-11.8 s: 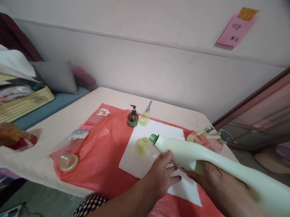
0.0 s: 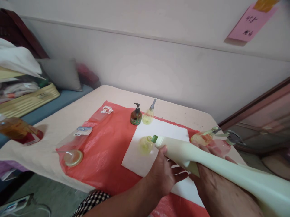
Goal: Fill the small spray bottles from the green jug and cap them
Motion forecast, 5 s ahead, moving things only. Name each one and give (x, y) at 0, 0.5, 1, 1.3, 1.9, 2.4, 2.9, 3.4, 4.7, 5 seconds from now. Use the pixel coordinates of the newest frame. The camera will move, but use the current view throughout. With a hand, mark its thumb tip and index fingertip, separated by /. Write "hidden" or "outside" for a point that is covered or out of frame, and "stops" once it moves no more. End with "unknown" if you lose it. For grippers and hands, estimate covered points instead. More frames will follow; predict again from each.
pale green detergent jug: (206, 165) (206, 165) (206, 165) (206, 165) (210, 164) (212, 132) (174, 128) stops
round yellow translucent bottle: (146, 145) (146, 145) (146, 145) (146, 145) (146, 145) (146, 145) (146, 145) (147, 145) (172, 156) (175, 157)
grey spray head with peach collar: hidden hidden hidden hidden hidden hidden (191, 155) (189, 153) outside outside
left hand: (164, 146)/(180, 151) (164, 146)/(180, 151) (164, 146)/(180, 150) (164, 146)/(180, 151) (167, 144)/(181, 153) (156, 130)/(151, 128) (154, 130)/(148, 128) (148, 144)/(142, 130) (170, 168)/(167, 144) (168, 167)/(170, 145)
right hand: (199, 166)/(192, 139) (202, 167)/(198, 139) (195, 164)/(196, 142) (195, 164)/(192, 142) unknown

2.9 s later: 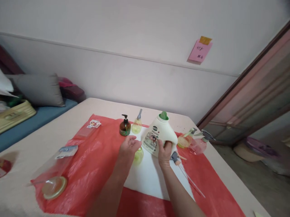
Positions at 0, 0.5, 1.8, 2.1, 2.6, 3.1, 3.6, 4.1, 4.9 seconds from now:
round yellow translucent bottle: (139, 156) (137, 156) (160, 163) (162, 164) (161, 161) stops
grey spray head with peach collar: (176, 159) (175, 157) (238, 149) (235, 149) (186, 146) (182, 147) (182, 147) (177, 148) (178, 146)
left hand: (141, 140)/(136, 138) (138, 155)/(131, 141) (160, 175)/(155, 152) (158, 175)/(158, 152) (160, 173)/(157, 149) (159, 174)/(156, 149) (156, 172)/(156, 149) (155, 168)/(154, 149) (156, 167)/(154, 149)
right hand: (158, 138)/(161, 136) (172, 157)/(175, 155) (226, 153)/(224, 149) (220, 153)/(227, 149) (179, 158)/(178, 148) (175, 157)/(175, 147) (175, 157)/(175, 146) (169, 156)/(172, 148) (170, 152)/(173, 151)

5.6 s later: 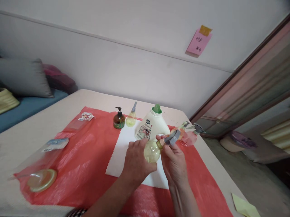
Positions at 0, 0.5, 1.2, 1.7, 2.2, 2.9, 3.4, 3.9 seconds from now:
round yellow translucent bottle: (152, 151) (152, 151) (153, 151) (160, 155) (163, 152) (165, 151) (162, 149) (187, 150)
grey spray head with peach collar: (172, 137) (171, 138) (174, 140) (187, 135) (193, 137) (195, 137) (190, 135) (208, 142)
left hand: (148, 161)/(148, 141) (148, 159)/(148, 141) (154, 151)/(153, 143) (152, 142)/(159, 151) (172, 172)/(151, 138) (170, 167)/(152, 137) (167, 161)/(152, 139) (157, 151)/(147, 139)
right hand: (163, 144)/(163, 138) (161, 144)/(161, 138) (163, 142)/(162, 140) (181, 143)/(177, 138) (188, 140)/(184, 137) (190, 142)/(185, 138) (187, 139)/(180, 137) (200, 140)/(199, 140)

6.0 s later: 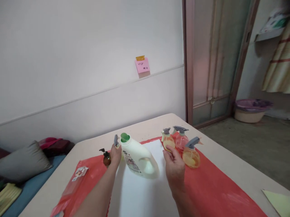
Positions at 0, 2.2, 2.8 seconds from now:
tapered yellow translucent bottle: (120, 153) hidden (122, 194)
grey spray head with pale yellow collar: (116, 140) (179, 144) (158, 169)
right hand: (165, 150)/(166, 147) (181, 146)/(174, 149) (153, 166)/(156, 163)

